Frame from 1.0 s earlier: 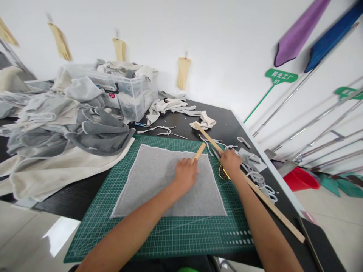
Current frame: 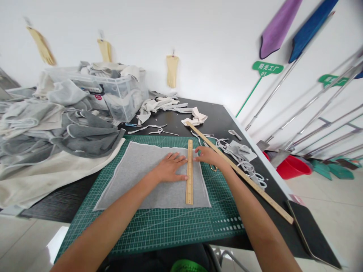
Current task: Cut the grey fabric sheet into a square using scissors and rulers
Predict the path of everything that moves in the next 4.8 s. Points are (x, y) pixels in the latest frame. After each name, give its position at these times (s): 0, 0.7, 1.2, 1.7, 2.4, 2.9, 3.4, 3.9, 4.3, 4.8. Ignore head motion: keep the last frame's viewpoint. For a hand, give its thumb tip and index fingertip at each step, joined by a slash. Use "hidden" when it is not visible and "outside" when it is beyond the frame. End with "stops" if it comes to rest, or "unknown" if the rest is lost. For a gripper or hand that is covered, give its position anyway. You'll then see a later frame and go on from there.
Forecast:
left hand: (187, 179)/(188, 160) (192, 186)/(192, 165) (196, 193)/(193, 165) stops
right hand: (194, 159)/(195, 154) (189, 168)/(188, 152) (194, 168)/(193, 153) (194, 167)/(193, 153) (192, 166)/(193, 153) (193, 168)/(193, 152) (193, 170)/(192, 152) (193, 170)/(192, 153) (196, 172)/(193, 156) (197, 173)/(196, 161)

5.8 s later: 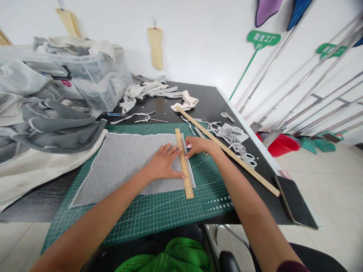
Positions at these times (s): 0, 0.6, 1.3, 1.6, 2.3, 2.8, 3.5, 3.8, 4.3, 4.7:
grey fabric sheet: (137, 165) (137, 165) (137, 165) (137, 165) (137, 165) (137, 165) (137, 165) (137, 165) (144, 166) (147, 164)
short wooden ruler: (184, 162) (184, 162) (183, 162) (182, 163) (182, 162) (182, 162) (181, 162) (178, 160) (156, 159) (155, 158)
pink tailor's chalk: (189, 146) (189, 146) (186, 142) (185, 144) (186, 153) (191, 185) (191, 135) (190, 139) (174, 150) (181, 145)
left hand: (185, 179)/(183, 152) (185, 179)/(184, 152) (186, 176)/(183, 152) (187, 177)/(184, 150) (186, 178)/(183, 151) (186, 178)/(183, 153) (186, 176)/(185, 154) (184, 168)/(180, 152) (169, 153)/(164, 150) (166, 151)/(161, 149)
right hand: (187, 159)/(187, 147) (188, 159)/(187, 146) (184, 141)/(185, 142) (184, 143)/(184, 145) (185, 154)/(182, 156) (192, 185)/(185, 185) (192, 137)/(190, 136) (190, 140)/(188, 138) (175, 151)/(173, 148) (182, 146)/(179, 145)

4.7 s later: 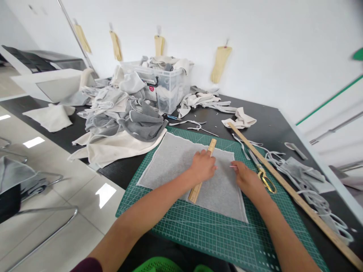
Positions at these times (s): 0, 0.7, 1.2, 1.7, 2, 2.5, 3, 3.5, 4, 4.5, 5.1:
grey fabric sheet: (193, 172) (213, 178) (203, 182) (208, 200) (206, 198) (201, 197) (205, 205) (203, 203) (205, 210) stops
short wooden ruler: (204, 170) (220, 173) (206, 157) (212, 191) (207, 173) (198, 158) (213, 185) (201, 162) (213, 179) (209, 183) (210, 177)
pink tailor's chalk: (233, 166) (246, 170) (224, 184) (240, 169) (236, 169) (220, 178) (233, 178) (220, 179) (227, 197) (233, 172) (251, 169)
left hand: (218, 168)/(212, 164) (227, 180)/(217, 166) (207, 160)/(200, 153) (224, 199)/(221, 184) (213, 178)/(210, 172) (209, 164)/(203, 154) (230, 193)/(227, 191) (212, 165)/(209, 160) (228, 187)/(225, 183) (232, 193)/(230, 189) (224, 184)/(224, 185)
right hand: (235, 169)/(231, 165) (250, 172)/(250, 173) (227, 184)/(228, 188) (240, 167)/(239, 171) (237, 169)/(234, 170) (223, 179)/(221, 183) (234, 177)/(232, 181) (221, 179)/(217, 181) (225, 193)/(229, 199) (235, 173)/(233, 174) (250, 166)/(249, 170)

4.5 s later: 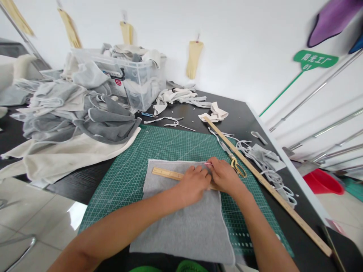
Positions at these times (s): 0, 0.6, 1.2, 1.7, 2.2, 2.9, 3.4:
short wooden ruler: (186, 179) (187, 173) (183, 169) stops
pink tailor's chalk: (208, 164) (223, 159) (215, 160) (210, 158) (212, 157) (217, 156) (216, 157)
left hand: (207, 185)/(206, 181) (200, 178)/(200, 178) (197, 173)/(197, 172) (196, 177)/(195, 174) (204, 192)/(198, 173) (207, 196)/(199, 176) (208, 199)/(200, 176)
right hand: (210, 165)/(208, 167) (222, 157)/(222, 161) (215, 157)/(215, 161) (211, 159)/(209, 161) (212, 158)/(213, 160) (217, 158)/(217, 158) (217, 159)/(217, 158)

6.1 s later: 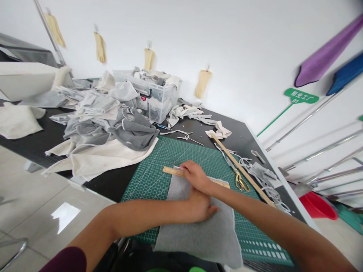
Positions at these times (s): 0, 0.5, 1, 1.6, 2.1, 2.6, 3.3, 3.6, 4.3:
pink tailor's chalk: (178, 168) (178, 167) (179, 171) (178, 170) (176, 167) (175, 167) (189, 169) (196, 166) (224, 167)
right hand: (182, 167)/(181, 170) (183, 167)/(178, 167) (180, 176)/(177, 172) (180, 173)/(177, 171) (179, 170)/(175, 169) (179, 170)/(175, 170) (192, 172)/(188, 172) (200, 165)/(196, 165) (227, 166)/(223, 165)

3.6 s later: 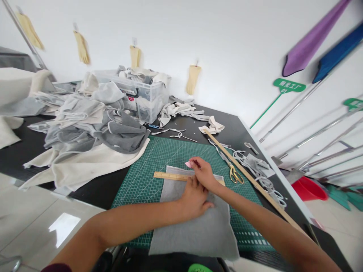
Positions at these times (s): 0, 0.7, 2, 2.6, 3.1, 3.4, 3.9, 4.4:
grey fabric sheet: (193, 212) (193, 212) (193, 212) (194, 212) (186, 197) (185, 191) (185, 189) (184, 188)
short wooden ruler: (189, 178) (188, 177) (175, 158) (201, 156) stops
pink tailor's chalk: (189, 164) (218, 162) (240, 165) stops
left hand: (215, 205)/(208, 186) (199, 178)/(197, 179) (194, 168)/(190, 168) (196, 172)/(193, 175) (179, 148)/(176, 150) (170, 143)/(166, 144) (189, 163)/(190, 147) (197, 183)/(200, 168)
right hand: (193, 162)/(190, 162) (221, 161)/(218, 160) (235, 171)/(234, 170) (233, 172)/(232, 168) (232, 172)/(233, 173) (231, 173)/(234, 171) (227, 174)/(230, 174) unknown

